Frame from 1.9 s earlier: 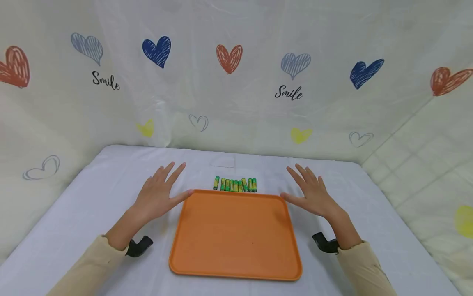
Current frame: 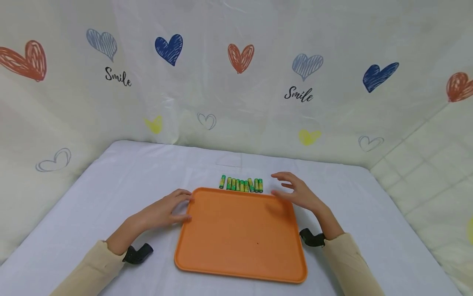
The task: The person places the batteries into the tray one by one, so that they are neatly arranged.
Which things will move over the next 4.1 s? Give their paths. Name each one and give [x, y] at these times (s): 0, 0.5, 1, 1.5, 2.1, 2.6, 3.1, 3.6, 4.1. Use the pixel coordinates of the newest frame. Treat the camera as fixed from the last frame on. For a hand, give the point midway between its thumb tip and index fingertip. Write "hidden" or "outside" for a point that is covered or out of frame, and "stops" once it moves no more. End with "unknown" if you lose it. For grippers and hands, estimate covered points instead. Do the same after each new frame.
right hand: [278, 185] [275, 182] [272, 180] [267, 184] stops

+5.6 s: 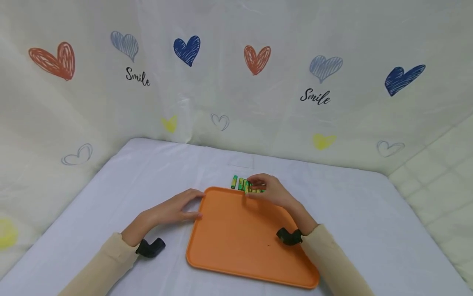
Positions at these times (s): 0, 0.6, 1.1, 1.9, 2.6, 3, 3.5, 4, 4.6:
green and yellow battery: [246, 187] [235, 189] [226, 194] [208, 201] [206, 202] stops
right hand: [253, 189] [241, 190] [232, 195] [213, 204] [211, 204] [211, 204] [211, 204] [211, 203] [219, 201]

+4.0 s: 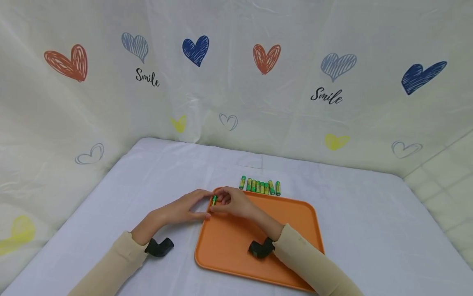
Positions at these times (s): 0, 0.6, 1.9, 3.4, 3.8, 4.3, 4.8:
right hand: [219, 203] [227, 202] [266, 186] [284, 187] stops

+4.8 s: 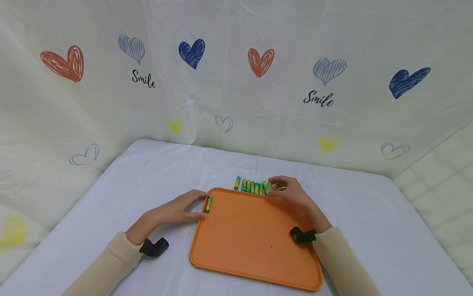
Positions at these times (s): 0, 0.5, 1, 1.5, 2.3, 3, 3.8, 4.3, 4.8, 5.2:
green and yellow battery: [269, 187] [258, 188] [248, 191] [237, 193] [221, 198] [213, 203] stops
right hand: [275, 187] [264, 189] [253, 192] [242, 195] [225, 200] [217, 205] [216, 205] [218, 206] [223, 203] [232, 200]

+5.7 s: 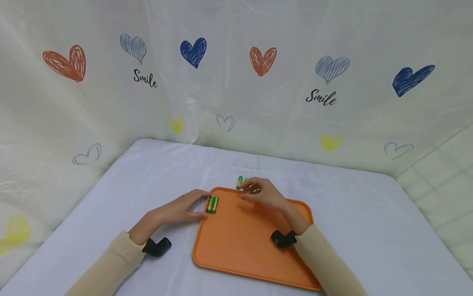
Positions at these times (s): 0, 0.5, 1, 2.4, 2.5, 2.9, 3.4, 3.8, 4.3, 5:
green and yellow battery: [267, 187] [267, 187] [267, 187] [268, 186] [268, 187] [268, 186] [264, 185] [260, 187] [252, 189] [239, 195]
right hand: [247, 193] [261, 187] [272, 186] [273, 187] [274, 186] [273, 186] [270, 185] [266, 187] [258, 192] [243, 197]

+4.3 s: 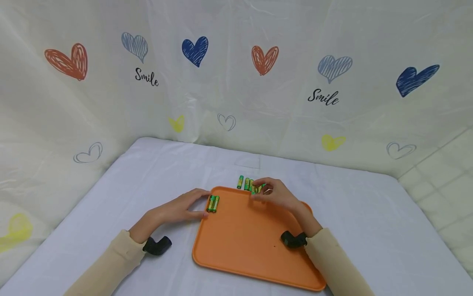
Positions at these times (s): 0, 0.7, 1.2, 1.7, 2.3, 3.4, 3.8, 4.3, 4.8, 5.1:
green and yellow battery: [253, 189] [239, 195] [228, 200] [222, 202] stops
right hand: [259, 192] [244, 197] [233, 202] [225, 205] [223, 205] [236, 196] [246, 191] [263, 187] [270, 188] [271, 187]

